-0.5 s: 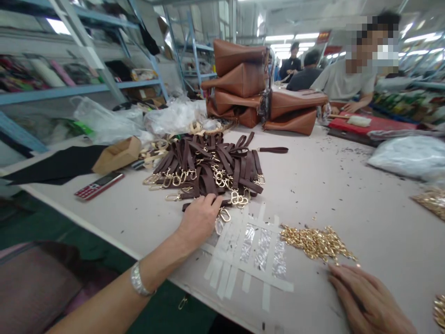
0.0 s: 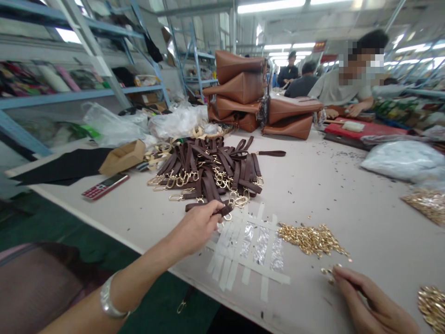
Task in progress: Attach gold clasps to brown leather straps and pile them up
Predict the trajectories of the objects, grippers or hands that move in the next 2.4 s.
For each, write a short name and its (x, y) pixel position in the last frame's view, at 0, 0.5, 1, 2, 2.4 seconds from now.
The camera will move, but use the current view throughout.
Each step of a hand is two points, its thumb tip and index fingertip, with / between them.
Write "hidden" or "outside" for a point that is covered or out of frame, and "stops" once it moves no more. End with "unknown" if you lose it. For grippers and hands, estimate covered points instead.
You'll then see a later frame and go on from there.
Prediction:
brown leather strap with gold clasp: (220, 213) (296, 284) (305, 301) (311, 300) (276, 278)
left hand: (219, 216)/(226, 214) (301, 298)/(307, 278) (309, 315)/(322, 294) (326, 318)/(315, 290) (288, 276)/(282, 253)

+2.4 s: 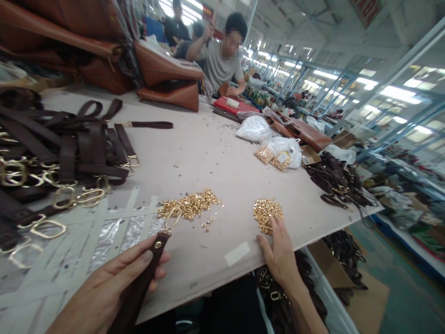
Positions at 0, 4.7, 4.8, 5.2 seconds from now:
brown leather strap with gold clasp: (145, 276) hidden (137, 268) (136, 277)
right hand: (262, 237)/(272, 218) (230, 216)/(226, 216) (234, 216)/(230, 214) (259, 223)/(253, 221)

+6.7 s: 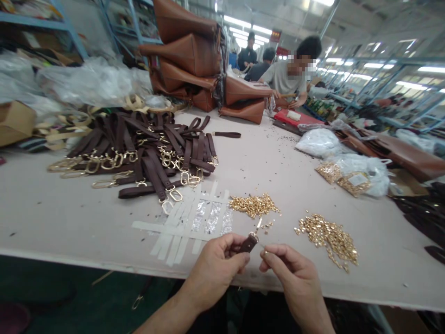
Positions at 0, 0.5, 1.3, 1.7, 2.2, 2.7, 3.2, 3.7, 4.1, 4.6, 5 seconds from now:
brown leather strap with gold clasp: (245, 246) (243, 248) (255, 272) hidden hidden hidden hidden hidden hidden hidden hidden
brown leather strap with gold clasp: (156, 181) (156, 181) (156, 181) (156, 181) (151, 169) (129, 203) (190, 267) (237, 245) (238, 249) (249, 256) (248, 243)
left hand: (251, 258)/(256, 247) (250, 253)/(253, 252) (254, 284)/(263, 278) (159, 199)/(177, 194) (148, 190)/(163, 189) (144, 206)/(154, 207) (209, 244)/(218, 240) (244, 255)/(249, 239) (248, 256)/(260, 241) (250, 263)/(263, 247) (250, 246)/(256, 238)
right hand: (265, 254)/(262, 256) (257, 255)/(248, 252) (267, 272)/(275, 256) unknown

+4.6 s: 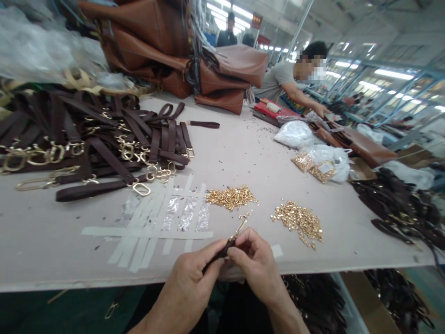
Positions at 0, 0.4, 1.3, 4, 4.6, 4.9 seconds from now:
brown leather strap with gold clasp: (221, 253) (223, 236) (208, 234) hidden hidden hidden
brown leather strap with gold clasp: (116, 167) (116, 167) (116, 167) (143, 184) (218, 247) (219, 255)
left hand: (225, 259)/(239, 241) (225, 242)/(233, 232) (217, 238)/(232, 238) (144, 189)/(161, 177) (222, 256)/(236, 244) (227, 260)/(244, 246)
right hand: (228, 249)/(235, 249) (274, 219)/(270, 215) (245, 242)/(245, 241) (243, 240)/(240, 235) (235, 255)/(232, 253) (232, 256)/(229, 258)

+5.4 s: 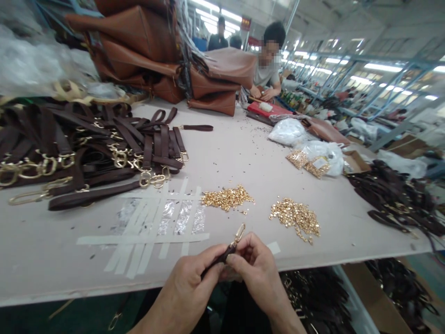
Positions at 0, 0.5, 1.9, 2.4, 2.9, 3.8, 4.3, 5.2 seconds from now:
brown leather strap with gold clasp: (220, 259) (219, 236) (219, 247) hidden hidden hidden hidden hidden
brown leather strap with gold clasp: (94, 195) (94, 195) (94, 195) (94, 195) (88, 209) (164, 252) (195, 244) (205, 260)
left hand: (229, 264)/(241, 248) (219, 239)/(224, 228) (221, 254)/(232, 250) (187, 228)/(191, 220) (142, 192)/(149, 183) (182, 224)/(192, 215) (207, 253)/(211, 256) (218, 264)/(231, 250)
right hand: (226, 256)/(236, 257) (276, 222)/(269, 218) (233, 247)/(237, 246) unknown

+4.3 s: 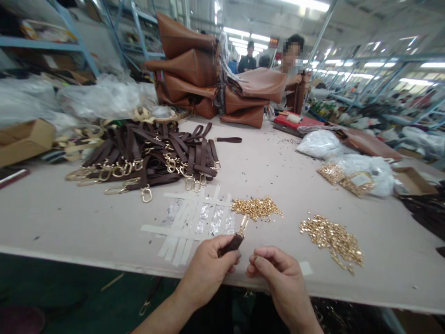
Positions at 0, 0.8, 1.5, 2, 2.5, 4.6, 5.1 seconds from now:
brown leather strap with gold clasp: (232, 245) (241, 261) (254, 250) (251, 240) (248, 230) hidden hidden
left hand: (241, 256)/(245, 259) (251, 268)/(263, 257) (254, 255)/(256, 242) unknown
right hand: (255, 257)/(253, 258) (249, 266)/(248, 267) (276, 246)/(279, 247) (306, 232)/(295, 231) (289, 233)/(289, 234) (268, 225)/(260, 221) (260, 228)/(259, 226)

